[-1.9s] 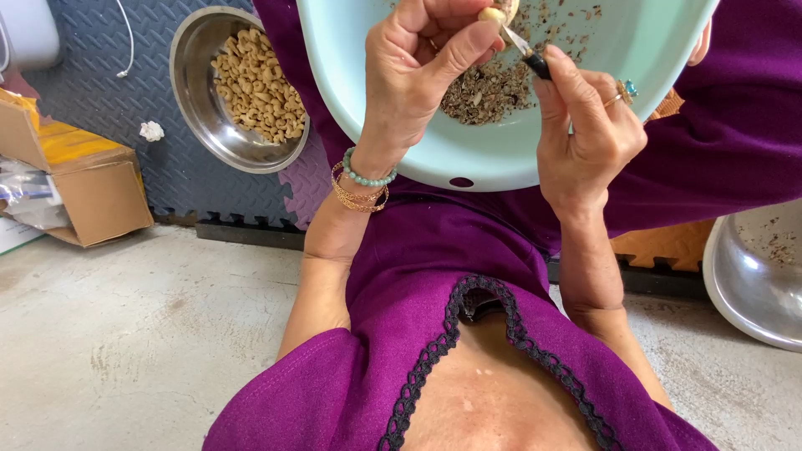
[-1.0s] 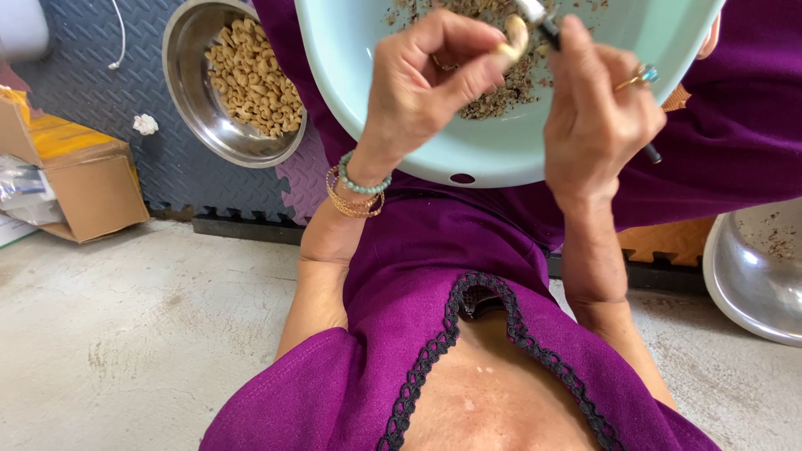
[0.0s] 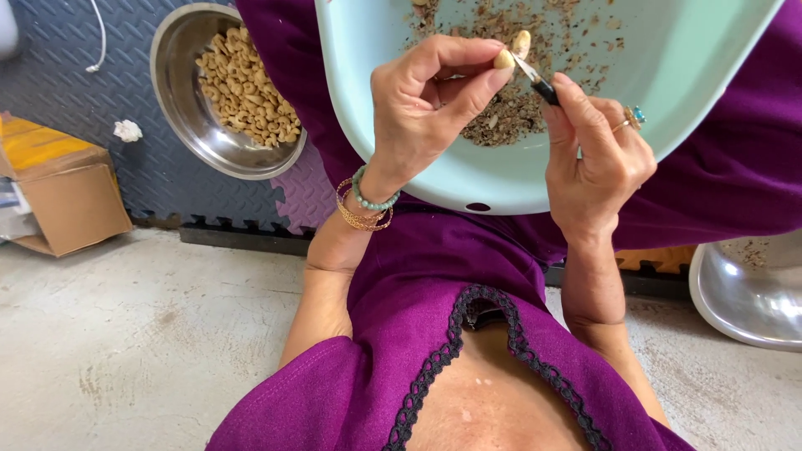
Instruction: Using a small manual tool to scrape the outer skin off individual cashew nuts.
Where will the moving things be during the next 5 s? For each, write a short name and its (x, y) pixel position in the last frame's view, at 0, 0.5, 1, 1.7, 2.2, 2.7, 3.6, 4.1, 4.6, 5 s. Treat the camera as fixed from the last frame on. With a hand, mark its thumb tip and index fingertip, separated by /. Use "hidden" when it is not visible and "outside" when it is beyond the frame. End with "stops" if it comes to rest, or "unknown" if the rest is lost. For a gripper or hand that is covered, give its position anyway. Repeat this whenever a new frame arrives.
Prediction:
cashew nut: (515, 51) (489, 33) (485, 41) (479, 41) (475, 48) (479, 46) (482, 59) (496, 92) (494, 64) (495, 56)
small black-handled knife: (544, 89) (527, 84) (536, 85) (523, 94) (535, 79) (521, 91) (525, 98) (531, 71) (537, 95) (538, 91)
left hand: (505, 78)/(496, 51) (479, 58)/(472, 36) (474, 60)/(472, 39) (467, 64)/(462, 43) (464, 63)/(459, 51) (468, 61)/(466, 46) (473, 74)/(466, 54) (486, 104)/(484, 86) (480, 85)/(477, 58) (482, 77)/(478, 55)
right hand: (549, 101)/(563, 82) (532, 97)/(543, 77) (535, 94)/(550, 74) (524, 104)/(537, 83) (538, 90)/(553, 70) (526, 100)/(536, 81) (528, 106)/(539, 89) (536, 85)/(550, 64) (538, 99)/(548, 88) (546, 99)/(543, 85)

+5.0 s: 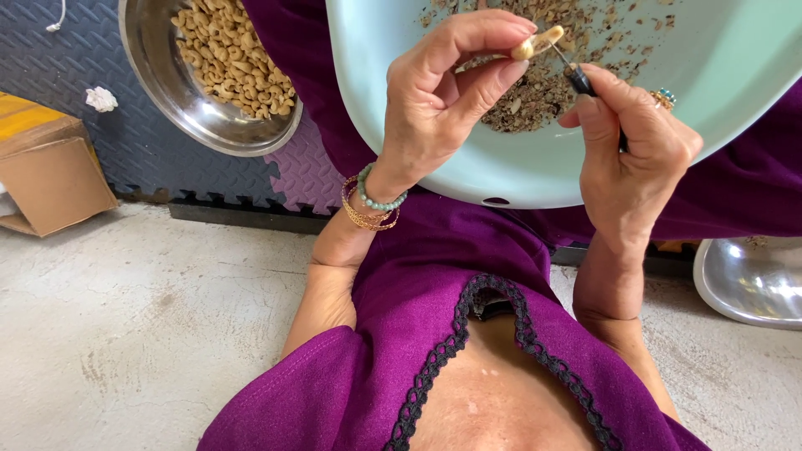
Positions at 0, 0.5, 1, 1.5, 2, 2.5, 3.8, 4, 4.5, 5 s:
cashew nut: (539, 44) (537, 45) (527, 60) (529, 84) (525, 87) (525, 79) (528, 69) (540, 64) (545, 67) (569, 89)
small black-handled knife: (579, 80) (577, 81) (574, 95) (574, 104) (569, 109) (556, 104) (583, 104) (583, 103) (609, 112) (585, 138)
left hand: (520, 67)/(519, 42) (518, 73)/(518, 37) (521, 92)/(523, 31) (516, 103)/(536, 59) (513, 107)/(533, 70) (513, 103)/(534, 60) (528, 96)/(533, 43) (530, 87)/(536, 51) (536, 91)/(545, 48) (554, 122)/(563, 71)
right hand: (587, 90)/(585, 73) (586, 90)/(581, 74) (582, 98)/(577, 85) (583, 104)/(575, 90) (577, 111)/(570, 98) (568, 114)/(560, 100) (594, 111)/(587, 93) (582, 110)/(588, 96) (617, 115)/(611, 100) (591, 150)/(603, 127)

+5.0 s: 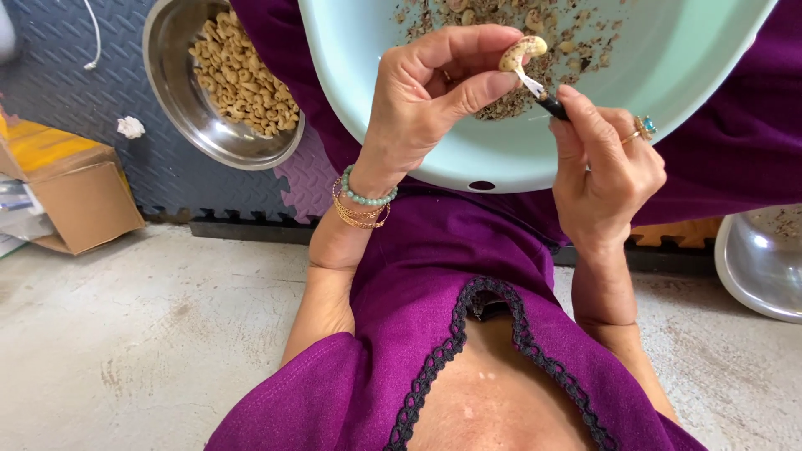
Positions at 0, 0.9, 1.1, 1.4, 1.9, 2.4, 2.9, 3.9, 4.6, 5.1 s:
cashew nut: (523, 51) (529, 77) (527, 64) (525, 82) (524, 142) (484, 141) (501, 135) (481, 123) (479, 106) (470, 93)
small black-handled knife: (553, 105) (563, 85) (565, 94) (612, 95) (712, 48) (669, 101) (542, 151) (549, 86) (512, 126) (508, 106)
mint green plastic basin: (526, 78) (526, 78) (526, 78) (526, 78) (558, 68) (464, 245) stops
left hand: (513, 86)/(515, 35) (525, 105)/(521, 63) (518, 94)/(516, 54) (519, 111)/(521, 73) (518, 168)/(522, 132) (479, 167)/(475, 134) (492, 163)/(486, 128) (473, 149)/(463, 122) (461, 138)/(460, 95) (454, 124)/(450, 84)
right hand: (560, 117)/(569, 93) (567, 97)/(587, 74) (568, 108)/(582, 84) (617, 108)/(624, 80) (714, 55)/(712, 52) (681, 118)/(670, 85) (548, 159)/(557, 140) (561, 108)/(570, 79) (519, 138)/(521, 113) (518, 109)/(532, 107)

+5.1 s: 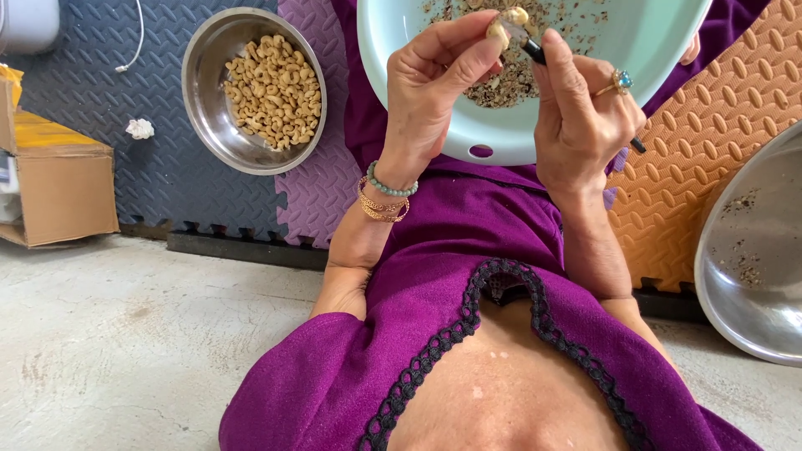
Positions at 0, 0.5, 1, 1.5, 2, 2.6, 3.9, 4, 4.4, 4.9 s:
cashew nut: (509, 23) (506, 20) (510, 28) (506, 41) (505, 39) (508, 46) (503, 45) (503, 49) stops
small black-handled knife: (534, 50) (534, 55) (555, 49) (543, 59) (539, 72) (537, 63) (534, 79) (537, 76) (537, 80) (537, 83)
left hand: (493, 50)/(492, 17) (498, 50)/(492, 18) (502, 60)/(496, 23) (504, 69)/(497, 37) (495, 63)/(494, 36) (500, 68)/(498, 39) stops
right hand: (538, 62)/(557, 40) (538, 67)/(547, 44) (558, 63)/(565, 39) (546, 68)/(546, 47) (540, 82)/(547, 59) (539, 76)/(544, 48) (538, 87)/(545, 65) (540, 84)/(548, 63) (540, 88)/(546, 66) (540, 91)/(544, 68)

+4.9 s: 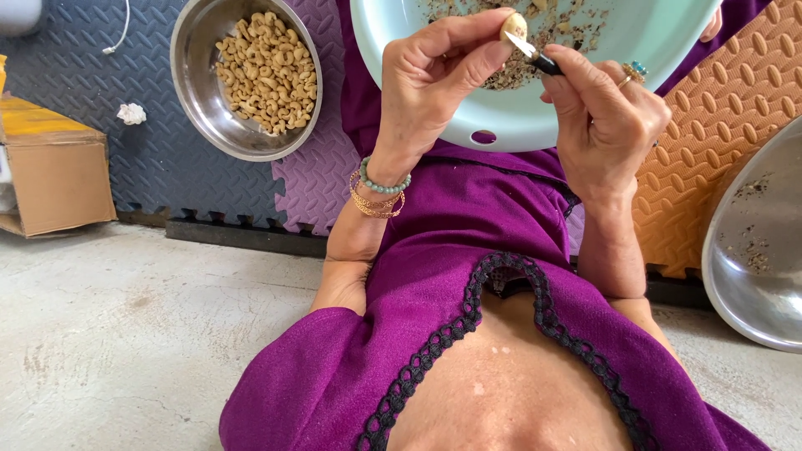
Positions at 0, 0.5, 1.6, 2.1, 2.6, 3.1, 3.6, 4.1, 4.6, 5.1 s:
cashew nut: (514, 26) (517, 39) (512, 26) (511, 24) (512, 23) (529, 51) (526, 34) (513, 23) stops
small black-handled knife: (545, 64) (544, 32) (558, 49) (541, 57) (542, 60) (550, 33) (546, 45) (544, 62) (543, 63) (539, 56)
left hand: (506, 52)/(506, 15) (515, 64)/(512, 28) (503, 55)/(501, 9) (502, 55)/(501, 15) (501, 50)/(495, 24) (523, 76)/(510, 57) (512, 62)/(507, 39) (503, 52)/(494, 13) (503, 55)/(490, 23) (499, 52)/(484, 32)
right hand: (548, 72)/(553, 47) (552, 47)/(559, 23) (560, 58)/(562, 32) (543, 66)/(550, 40) (543, 69)/(552, 43) (551, 42)/(554, 20) (547, 51)/(540, 32) (546, 71)/(554, 46) (545, 74)/(553, 48) (543, 66)/(550, 40)

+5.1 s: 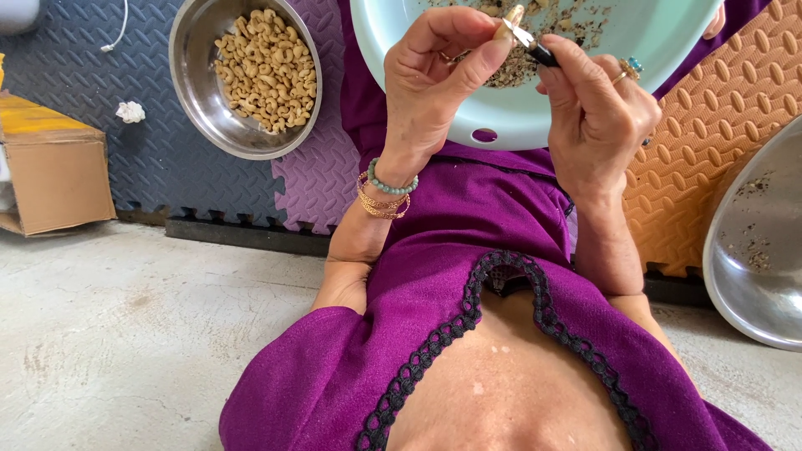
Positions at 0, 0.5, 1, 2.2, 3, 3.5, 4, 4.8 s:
small black-handled knife: (541, 54) (553, 52) (549, 52) (560, 18) (543, 54) (557, 29) (552, 49) (541, 55)
left hand: (501, 49)/(486, 30) (507, 49)/(490, 28) (506, 49)/(497, 25) (513, 57)/(518, 18) (509, 48)/(503, 18) (510, 45)/(506, 15) (512, 53)/(513, 11) (510, 49)/(506, 15)
right hand: (545, 64)/(552, 38) (557, 64)/(561, 39) (553, 63)/(557, 37) (553, 24)/outside (546, 64)/(554, 33) (564, 41)/(568, 14) (558, 59)/(556, 36) (546, 63)/(551, 38)

